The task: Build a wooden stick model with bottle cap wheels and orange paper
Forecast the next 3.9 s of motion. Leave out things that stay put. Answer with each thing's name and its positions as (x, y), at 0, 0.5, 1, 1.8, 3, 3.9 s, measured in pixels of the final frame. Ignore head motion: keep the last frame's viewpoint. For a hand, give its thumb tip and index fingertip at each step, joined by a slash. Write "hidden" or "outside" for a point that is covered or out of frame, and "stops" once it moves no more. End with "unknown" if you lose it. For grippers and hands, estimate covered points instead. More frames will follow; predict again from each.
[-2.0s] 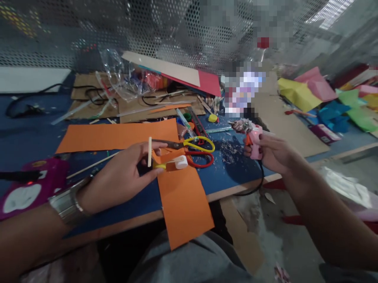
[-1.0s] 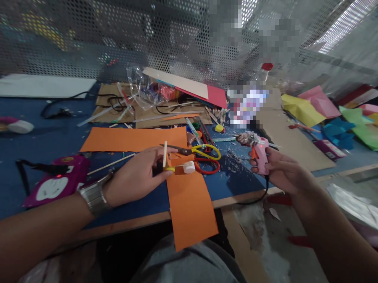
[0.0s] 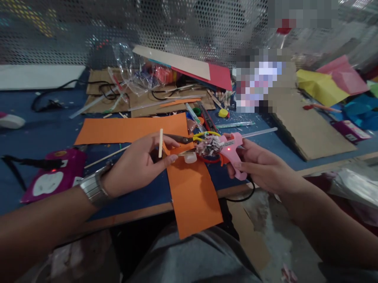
pink hot glue gun: (228, 149) (229, 142) (228, 140) (271, 132) (268, 135) (247, 132)
left hand: (179, 155)/(177, 148) (179, 155)/(177, 148) (179, 156)/(178, 149) (178, 157)/(173, 155) (176, 157)/(171, 147) (168, 166)/(173, 150)
right hand: (229, 162)/(222, 145) (230, 159)/(223, 142) (231, 158)/(224, 140) (268, 139)/(268, 129) (265, 144)/(265, 135) (182, 167)/(176, 164)

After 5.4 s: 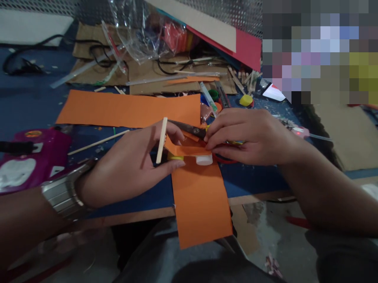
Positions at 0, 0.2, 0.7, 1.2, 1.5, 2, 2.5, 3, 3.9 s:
wooden stick scooter model with bottle cap wheels and orange paper: (183, 151) (183, 150) (187, 151) (186, 150) (186, 150) (186, 151) (185, 151) (178, 149) (174, 148)
left hand: (184, 161)/(180, 141) (184, 158)/(181, 142) (181, 159)/(189, 140) (179, 158)/(188, 139) (179, 158)/(187, 139) (179, 158)/(186, 141) (179, 159)/(185, 151) (176, 157)/(181, 143) (174, 156)/(182, 139)
right hand: (213, 147)/(210, 154) (213, 146)/(211, 153) (214, 150)/(213, 155) (213, 148)/(215, 153) (214, 150)/(213, 156) (213, 156)/(214, 157) (215, 153)/(204, 160) (211, 159)/(181, 165) (205, 160)/(179, 160)

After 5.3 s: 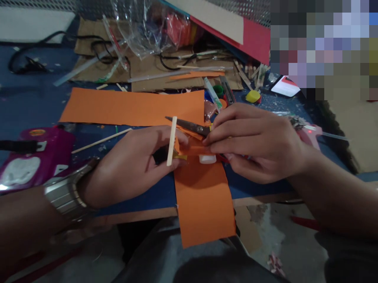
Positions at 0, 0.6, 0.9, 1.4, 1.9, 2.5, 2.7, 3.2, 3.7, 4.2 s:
left hand: (182, 156)/(185, 149) (185, 156)/(184, 145) (184, 157)/(185, 146) (181, 158)/(186, 144) (178, 159)/(187, 145) (182, 158)/(188, 146) (182, 158)/(189, 147) (182, 157)/(189, 151) (183, 158)/(189, 147) (182, 157)/(190, 140)
right hand: (225, 151)/(210, 164) (218, 150)/(213, 153) (215, 155)/(215, 158) (216, 154)/(216, 158) (216, 153)/(216, 159) (218, 154)/(215, 161) (218, 155)/(216, 159) (220, 157)/(218, 163) (223, 159)/(216, 172) (214, 156)/(196, 166)

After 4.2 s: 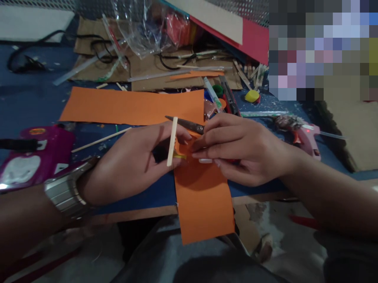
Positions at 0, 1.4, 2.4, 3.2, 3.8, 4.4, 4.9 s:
wooden stick scooter model with bottle cap wheels and orange paper: (185, 152) (176, 144) (181, 147) (178, 132) (153, 124) (162, 119) (162, 120)
left hand: (181, 156)/(190, 139) (176, 158)/(189, 134) (172, 146)/(187, 125) (179, 136)/(182, 115) (164, 118)/(175, 108) (175, 122)/(170, 105) (176, 125)/(162, 110)
right hand: (214, 155)/(196, 165) (200, 158)/(179, 159) (207, 151)/(210, 150) (248, 55)/(221, 84) (293, 29)/(260, 79) (211, 133)/(187, 104) (187, 159)/(195, 152)

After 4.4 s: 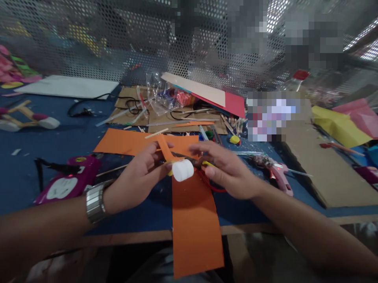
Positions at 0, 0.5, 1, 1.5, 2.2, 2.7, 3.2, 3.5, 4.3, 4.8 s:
wooden stick scooter model with bottle cap wheels and orange paper: (172, 157) (172, 158) (169, 158) (168, 167) (170, 168) (170, 167) (170, 168) (170, 168) (175, 168) (182, 173)
left hand: (180, 161)/(178, 148) (181, 163)/(171, 150) (179, 161)/(172, 148) (181, 169)/(175, 154) (179, 170)/(176, 155) (178, 169)/(176, 157) (179, 172)/(177, 158) (177, 171)/(177, 157) (179, 174)/(177, 155) (185, 181)/(182, 170)
right hand: (202, 169)/(189, 149) (187, 185)/(192, 182) (219, 136)/(217, 148) (270, 99)/(258, 116) (206, 148)/(209, 146) (213, 148)/(215, 162) (204, 151)/(203, 149) (201, 157)/(207, 157) (206, 150)/(202, 150) (194, 188)/(185, 165)

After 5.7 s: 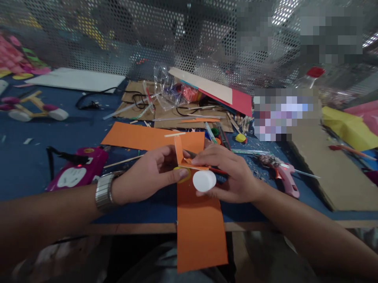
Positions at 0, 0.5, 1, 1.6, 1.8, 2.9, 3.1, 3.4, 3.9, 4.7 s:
wooden stick scooter model with bottle cap wheels and orange paper: (190, 166) (188, 167) (186, 158) (189, 156) (190, 156) (180, 168) (185, 176) (185, 175) stops
left hand: (193, 172)/(193, 158) (193, 167)/(192, 162) (191, 178)/(185, 149) (188, 179)/(180, 142) (188, 179)/(181, 140) (188, 172)/(186, 164) (188, 173)/(185, 165) (189, 178)/(187, 164) (193, 180)/(189, 162) (194, 181)/(187, 172)
right hand: (196, 199)/(189, 165) (199, 199)/(191, 169) (198, 180)/(196, 158) (199, 178)/(201, 156) (200, 177)/(201, 157) (196, 195)/(191, 169) (195, 191)/(191, 169) (188, 197)/(193, 182) (186, 191)/(192, 182) (189, 185)/(190, 173)

